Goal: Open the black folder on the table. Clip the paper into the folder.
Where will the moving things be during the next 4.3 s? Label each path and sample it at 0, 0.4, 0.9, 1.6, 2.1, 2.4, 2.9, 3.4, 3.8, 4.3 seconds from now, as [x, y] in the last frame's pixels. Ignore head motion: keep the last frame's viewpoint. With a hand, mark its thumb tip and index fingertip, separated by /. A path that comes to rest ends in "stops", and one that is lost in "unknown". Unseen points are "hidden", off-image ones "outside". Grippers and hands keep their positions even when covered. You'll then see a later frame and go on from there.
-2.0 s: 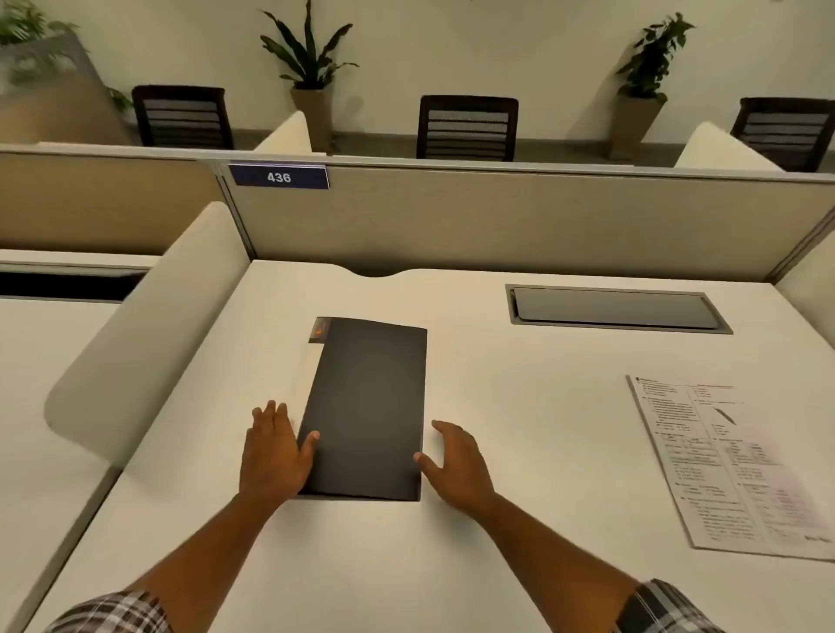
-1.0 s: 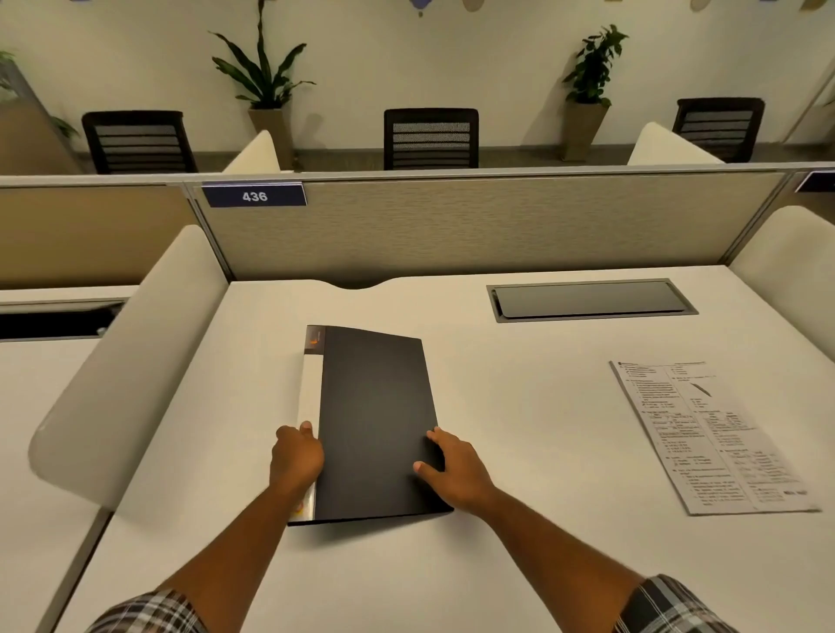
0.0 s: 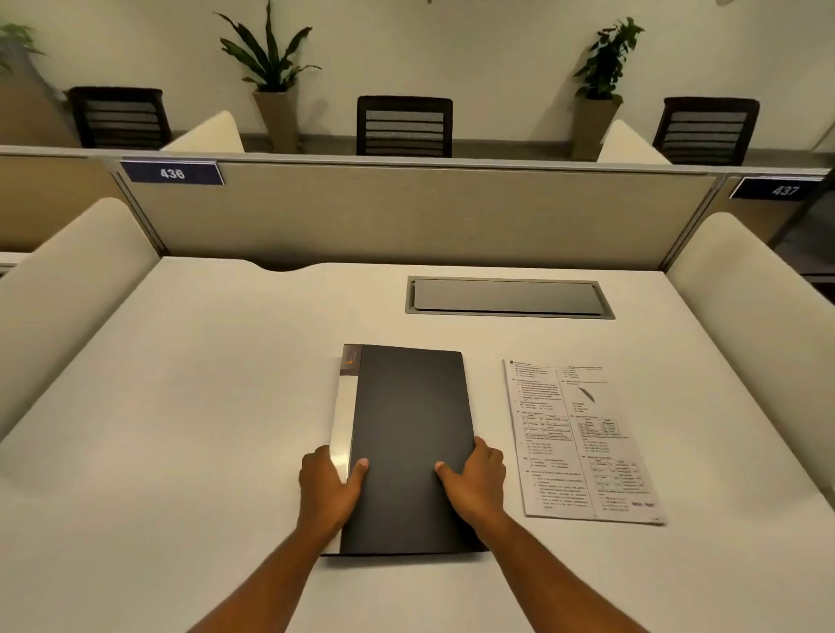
black folder: [406, 445] [410, 439] [409, 440] [393, 424] [358, 428] [338, 423] [345, 432] [346, 434] [346, 451] [346, 451]
left hand: [365, 460]/[339, 456] [384, 475]/[327, 432] [385, 543]/[341, 456] [371, 517]/[346, 455] [299, 474]/[305, 464] [264, 476]/[259, 487] [240, 484]/[160, 475] [342, 488]/[325, 440] [344, 502]/[324, 453] [357, 483]/[335, 427]
right hand: [436, 461]/[476, 439] [445, 453]/[481, 436] [454, 463]/[478, 439] [442, 398]/[430, 400] [371, 455]/[383, 435] [377, 481]/[391, 438] [388, 493]/[398, 447] [385, 487]/[396, 441] [389, 490]/[398, 455] [347, 444]/[378, 424]

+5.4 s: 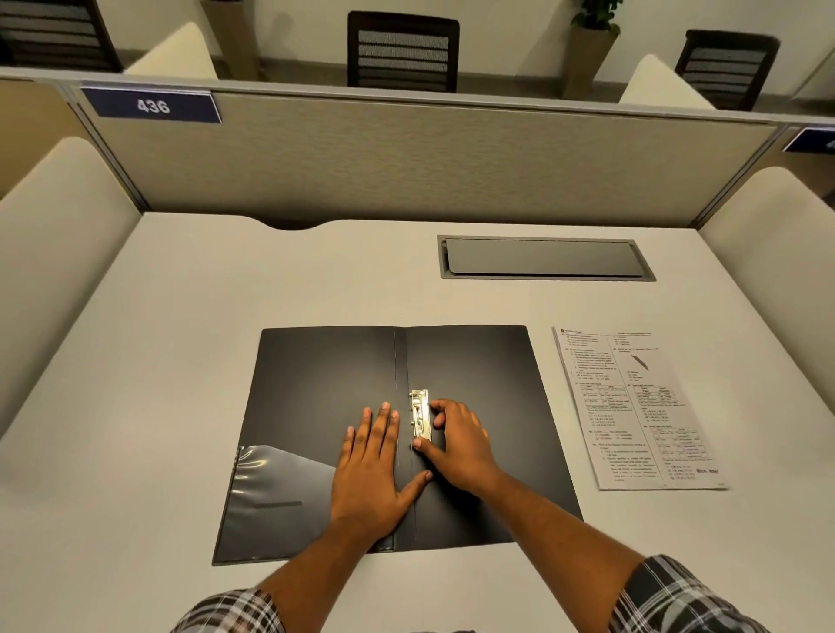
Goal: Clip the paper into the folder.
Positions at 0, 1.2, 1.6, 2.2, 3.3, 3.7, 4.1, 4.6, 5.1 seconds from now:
stack of printed paper: [633, 405] [633, 405] [633, 405] [633, 405] [633, 405] [633, 406] [635, 404] [645, 383] [664, 353]
left hand: [426, 468]/[391, 413] [429, 469]/[392, 414] [430, 469]/[391, 412] [434, 460]/[391, 402] [609, 457]/[594, 396] [606, 458]/[591, 398] [610, 456]/[593, 398] [605, 365]/[577, 358] [621, 364]/[633, 351]
right hand: [412, 438]/[430, 401] [411, 392]/[412, 415] [417, 359]/[411, 369] [455, 389]/[451, 393] [646, 361]/[651, 326] [646, 352]/[652, 325] [673, 387]/[686, 359] [689, 377]/[693, 364] [693, 366]/[697, 350]

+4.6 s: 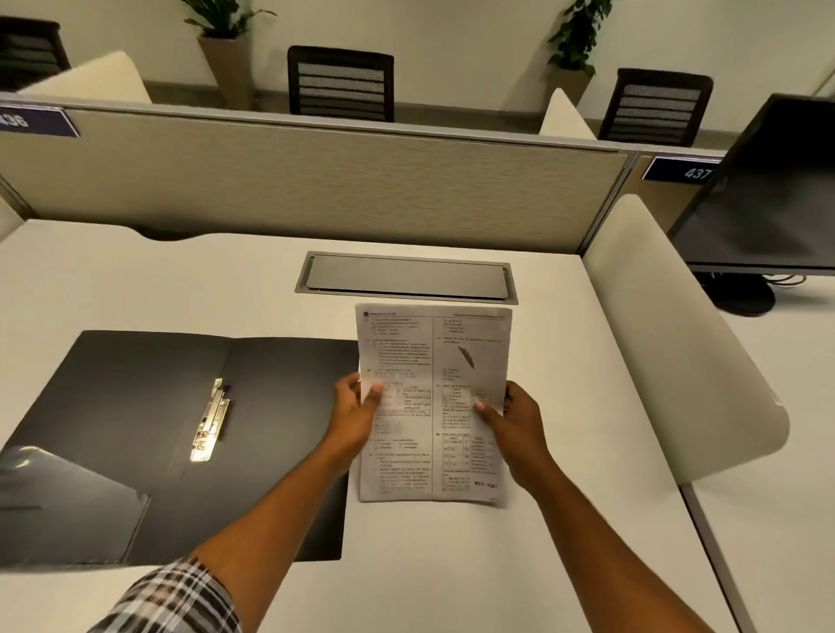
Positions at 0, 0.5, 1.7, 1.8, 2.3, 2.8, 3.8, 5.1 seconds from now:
stack of printed paper: [433, 405] [430, 372] [344, 378] [332, 381] [299, 411] [291, 431] [280, 435] [259, 434]
left hand: [382, 383]/[367, 375] [374, 380]/[378, 367] [291, 402]/[297, 392] [276, 406]/[285, 393] [192, 412]/[188, 411] [173, 449]/[176, 411] [166, 451]/[172, 412] [218, 380]/[221, 358]
right hand: [475, 400]/[480, 387] [458, 387]/[466, 370] [388, 390]/[384, 384] [376, 394]/[372, 387] [330, 427]/[331, 419] [314, 447]/[319, 441] [297, 444]/[307, 437] [269, 495]/[287, 474]

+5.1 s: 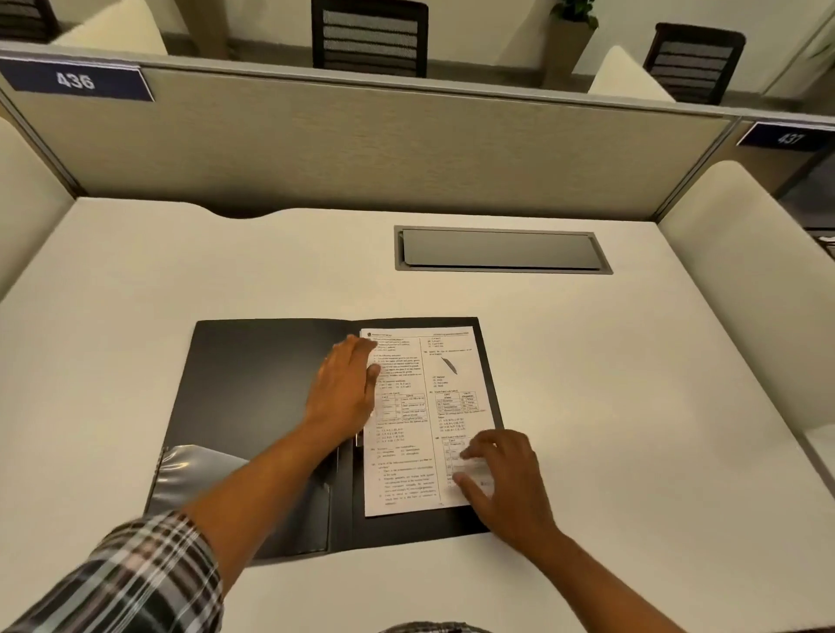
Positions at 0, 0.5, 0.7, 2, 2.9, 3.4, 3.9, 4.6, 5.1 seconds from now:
left hand: [377, 367]/[372, 343] [400, 349]/[403, 324] [398, 348]/[402, 322] [397, 351]/[402, 324] [360, 386]/[345, 360] [359, 390]/[343, 360] [333, 417]/[315, 380] [329, 434]/[310, 395] [328, 436]/[311, 397]
right hand: [456, 475]/[466, 454] [445, 524]/[447, 498] [443, 523]/[441, 498] [437, 514]/[426, 483] [478, 369]/[477, 362] [476, 370]/[476, 363] [450, 365]/[458, 352] [354, 368]/[357, 356] [349, 370]/[352, 374]

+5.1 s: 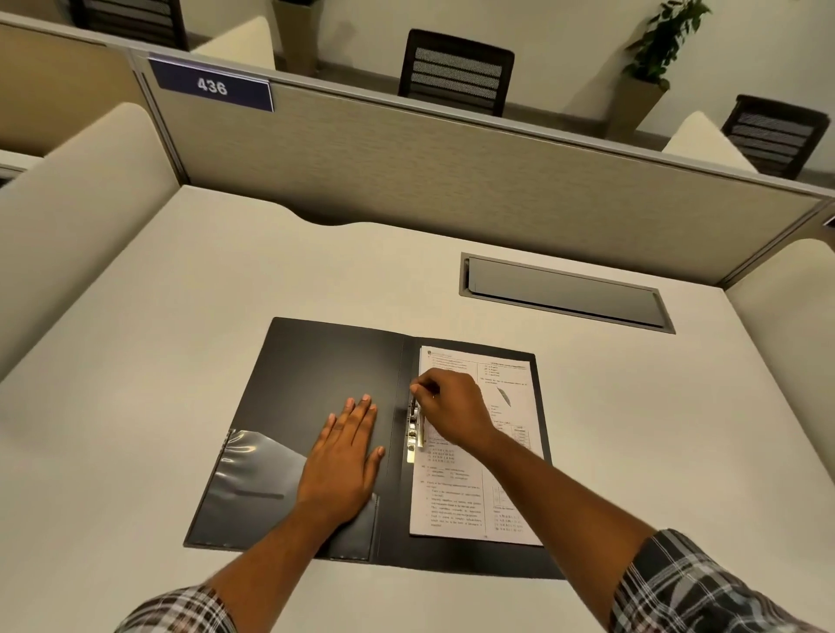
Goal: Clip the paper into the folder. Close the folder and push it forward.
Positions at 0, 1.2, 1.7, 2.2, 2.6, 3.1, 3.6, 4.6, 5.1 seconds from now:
black folder: [393, 441] [393, 441] [393, 441] [393, 441] [398, 442] [399, 446] [442, 456] [512, 468] [486, 463]
left hand: [384, 444]/[371, 403] [383, 446]/[369, 404] [383, 445]/[370, 404] [306, 427]/[291, 395] [261, 419]/[232, 416] [247, 381]/[240, 394] [350, 341]/[376, 355] [478, 464]/[469, 472] [416, 464]/[394, 481]
right hand: [413, 384]/[413, 388] [403, 454]/[426, 444] [407, 451]/[426, 444] [516, 444]/[529, 439] [539, 447]/[543, 456] [542, 450]/[537, 464] [552, 455]/[547, 462] [573, 486]/[565, 472] [548, 485]/[551, 471]

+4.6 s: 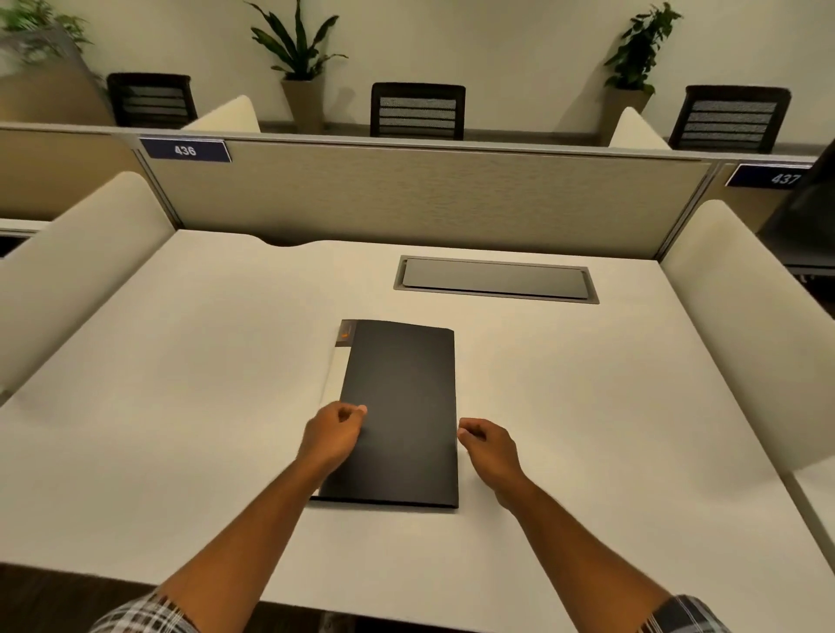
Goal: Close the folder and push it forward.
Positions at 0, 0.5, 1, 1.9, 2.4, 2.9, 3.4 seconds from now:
black folder: [394, 410] [377, 410] [354, 385] [311, 300] [330, 283] [331, 282] [325, 278]
left hand: [360, 405]/[358, 415] [321, 415]/[309, 433] [302, 392]/[294, 405] [273, 310]/[264, 299] [294, 292]/[286, 285] [297, 289]/[287, 284] [292, 313]/[277, 296]
right hand: [461, 429]/[462, 421] [440, 430]/[447, 421] [415, 402]/[432, 405] [361, 315]/[366, 307] [371, 298]/[383, 299] [374, 298]/[392, 295] [356, 312]/[386, 299]

